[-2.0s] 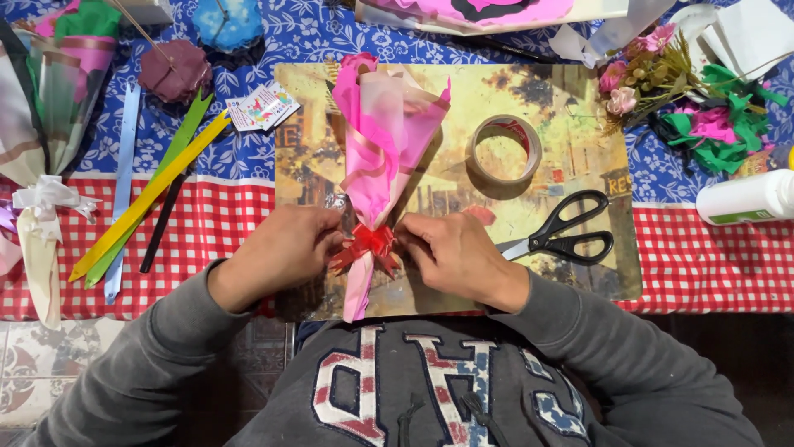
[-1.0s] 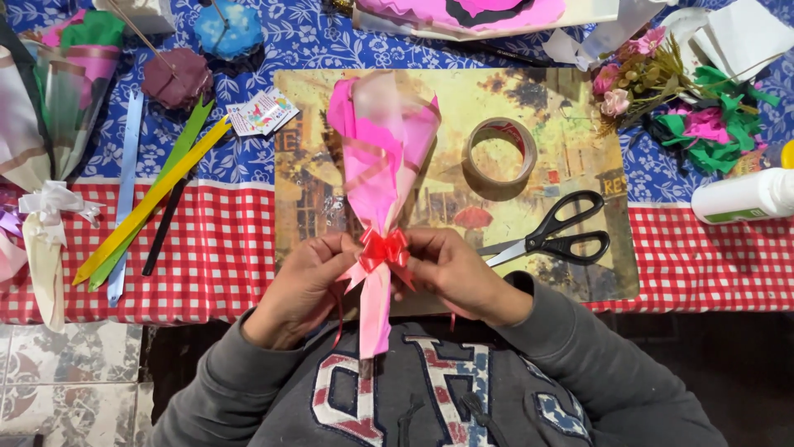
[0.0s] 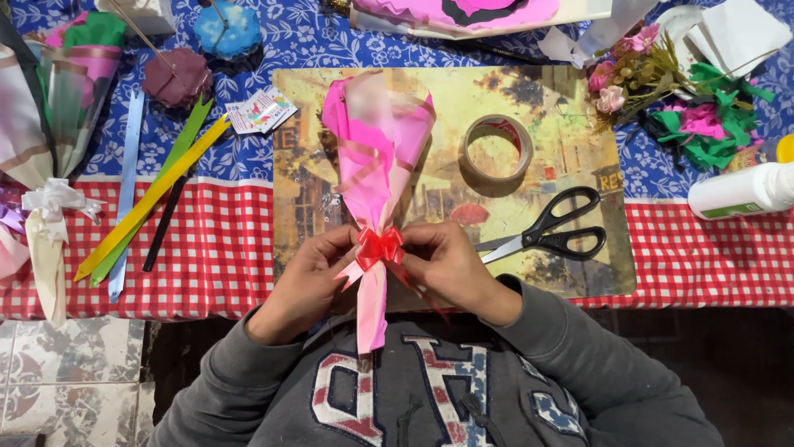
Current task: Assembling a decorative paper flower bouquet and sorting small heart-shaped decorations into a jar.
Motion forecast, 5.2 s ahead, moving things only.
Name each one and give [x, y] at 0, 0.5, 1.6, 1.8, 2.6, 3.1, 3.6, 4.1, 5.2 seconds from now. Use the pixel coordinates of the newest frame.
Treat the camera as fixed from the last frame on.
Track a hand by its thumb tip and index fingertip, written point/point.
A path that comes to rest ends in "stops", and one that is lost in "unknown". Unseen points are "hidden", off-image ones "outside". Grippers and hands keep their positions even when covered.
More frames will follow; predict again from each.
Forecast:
pink paper-wrapped flower bouquet: [375, 178] [373, 178] [366, 166] [365, 166] [366, 163] [371, 155] stops
red ribbon bow: [378, 248] [377, 250] [330, 254] [321, 255] [336, 247] [327, 234] [331, 235] [324, 241] [334, 243]
left hand: [367, 246]/[377, 256] [369, 258]/[386, 249] [314, 226]/[308, 235] [308, 225]/[307, 224] [307, 224]/[320, 228] [321, 233]/[313, 221] [323, 235]/[316, 214] [305, 214]/[312, 235] [309, 214]/[314, 233]
right hand: [395, 259]/[385, 261] [385, 256]/[384, 249] [340, 243]/[335, 235] [336, 247]/[341, 234] [317, 222]/[309, 209] [312, 205]/[322, 198] [315, 208]/[321, 201] [326, 236]/[321, 215] [316, 214]/[330, 203]

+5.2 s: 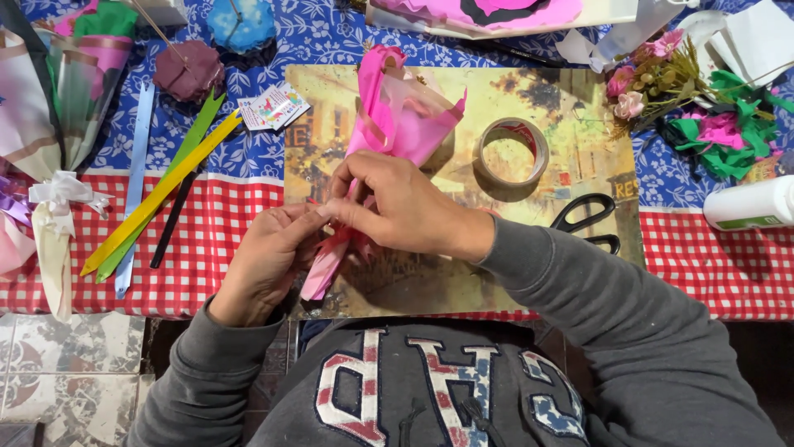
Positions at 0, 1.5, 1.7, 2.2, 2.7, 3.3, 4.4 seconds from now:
pink paper-wrapped flower bouquet: [385, 151] [383, 152] [382, 151] [375, 145] [380, 145] [370, 143] [379, 143]
red ribbon bow: [347, 238] [349, 231] [348, 229] [345, 218] [345, 218] [347, 217] [351, 227]
left hand: [323, 209]/[327, 228] [326, 209]/[338, 215] [329, 212]/[333, 220] [314, 194]/[303, 202] [318, 202]/[305, 209] [320, 210]/[307, 213] [312, 232]/[315, 203]
right hand: [331, 209]/[345, 198] [344, 195]/[352, 205] [348, 206]/[355, 209] [369, 242]/[388, 238] [392, 207]/[361, 190] [377, 193]/[387, 191] [321, 202]/[321, 187]

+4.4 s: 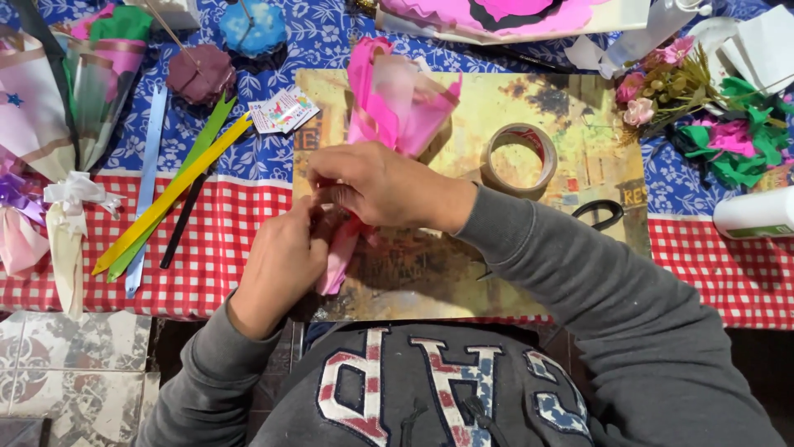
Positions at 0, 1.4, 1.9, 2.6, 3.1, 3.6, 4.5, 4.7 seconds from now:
left hand: [315, 232]/[318, 203] [325, 220]/[323, 213] [318, 209]/[331, 218] [340, 226]/[330, 217] [335, 236]/[334, 221] [338, 233]/[341, 225] [333, 223]/[348, 231] [334, 223]/[350, 233]
right hand: [324, 202]/[324, 186] [352, 229]/[349, 216] [341, 228]/[334, 219] [339, 210]/[332, 185] [333, 209]/[338, 203] [341, 211]/[339, 203] [352, 237]/[341, 218] [349, 227]/[343, 210]

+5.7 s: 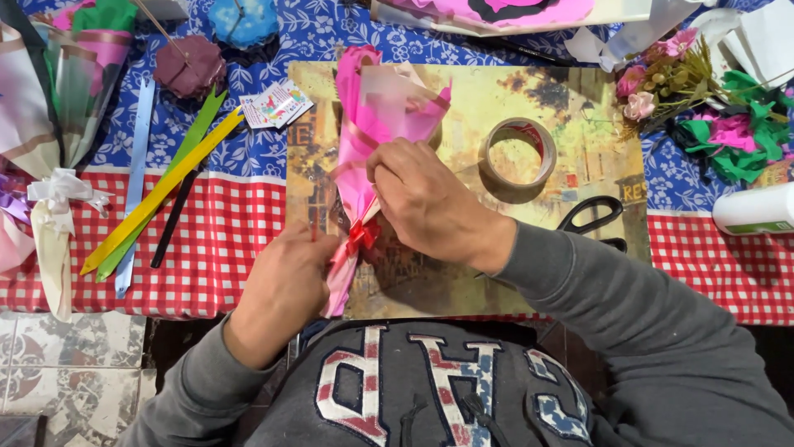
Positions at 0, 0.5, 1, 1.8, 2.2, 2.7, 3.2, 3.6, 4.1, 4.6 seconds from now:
pink paper-wrapped flower bouquet: [375, 151] [378, 150] [383, 155] [385, 157] [389, 131] [402, 119] [356, 114] [353, 132] [320, 129] [304, 140]
red ribbon bow: [359, 237] [362, 236] [379, 236] [382, 235] [404, 249] [422, 238] [441, 226] [446, 225] [432, 224] [437, 234]
left hand: [322, 265]/[332, 256] [302, 253]/[311, 224] [372, 243]/[364, 211] [383, 246]/[376, 213] [403, 255]/[385, 179] [429, 236]/[401, 164] [428, 243]/[428, 225] [378, 213]/[415, 225] [357, 190]/[423, 205] [418, 284]/[420, 180]
right hand: [383, 192]/[378, 180] [377, 196]/[371, 188] [415, 206]/[413, 200] [389, 203]/[380, 171] [419, 234]/[404, 159] [434, 206]/[457, 174] [411, 263]/[471, 211] [403, 255]/[413, 244] [399, 306]/[385, 296] [424, 289]/[413, 270]

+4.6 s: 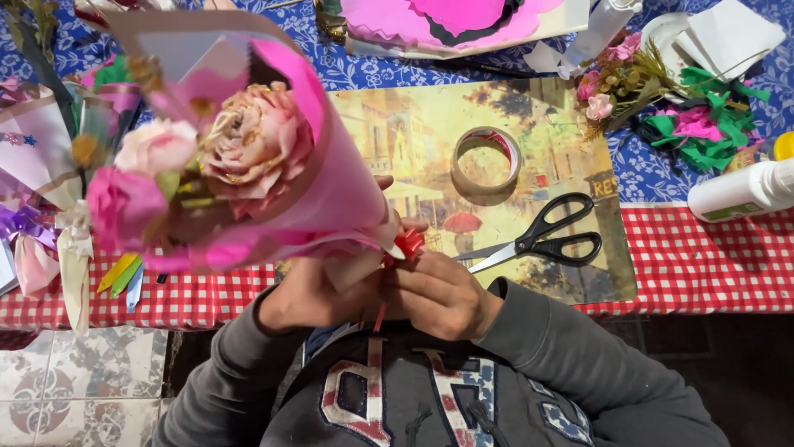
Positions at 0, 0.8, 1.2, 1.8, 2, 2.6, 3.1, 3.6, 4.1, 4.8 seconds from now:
pink paper-wrapped flower bouquet: [273, 168] [269, 160] [263, 156] [336, 176] [326, 180] [321, 190] [325, 194] [338, 191] [346, 194] [342, 189]
red ribbon bow: [407, 245] [390, 225] [390, 222] [377, 238] [369, 238] [366, 249] [353, 264] [349, 270] [351, 275] [340, 266]
black-handled scissors: [531, 241] [531, 241] [531, 241] [531, 241] [531, 241] [531, 241] [531, 241] [531, 241] [531, 241] [512, 246]
left hand: [388, 293]/[381, 195] [354, 222]/[365, 198] [356, 228]/[364, 212] [355, 199]/[360, 212] [325, 201]/[339, 221] [364, 256]/[331, 202] [356, 273]/[348, 239] [351, 280]/[354, 261] [353, 281]/[345, 271] [283, 271]/[285, 287]
right hand: [403, 300]/[388, 282] [403, 321]/[379, 299] [432, 326]/[439, 326] [478, 239]/[490, 234] [450, 260]/[457, 252] [371, 156]/[369, 144] [360, 134]/[352, 117] [381, 127]/[373, 104] [385, 123]/[366, 85] [534, 266]/[522, 228]

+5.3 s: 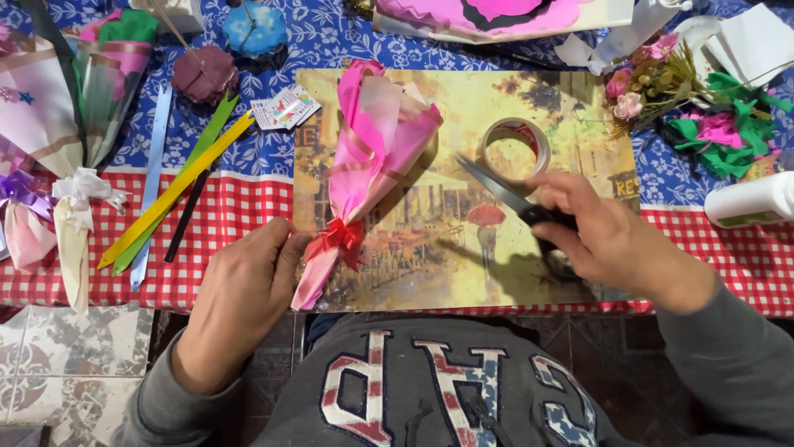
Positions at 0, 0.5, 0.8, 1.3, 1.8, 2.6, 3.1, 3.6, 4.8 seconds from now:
red ribbon bow: [341, 240] [346, 248] [343, 249] [344, 243] [341, 259] [343, 237] [364, 244] stops
black-handled scissors: [531, 214] [423, 240] [417, 214] [388, 209] [378, 209] [383, 210] [412, 229] [452, 193] [434, 221]
left hand: [304, 237]/[287, 249] [323, 246]/[300, 257] [314, 243]/[288, 256] [323, 260]/[305, 258] [349, 275]/[292, 220] [346, 250]/[341, 243] [355, 256]/[350, 248] [367, 253]/[350, 249] [360, 253]/[351, 250]
right hand: [538, 233]/[538, 179] [446, 255]/[396, 177] [437, 201]/[392, 176] [374, 233]/[359, 151] [333, 245]/[368, 175] [332, 261]/[381, 193] [351, 285]/[410, 209] [394, 252]/[438, 149] [368, 286]/[404, 212]

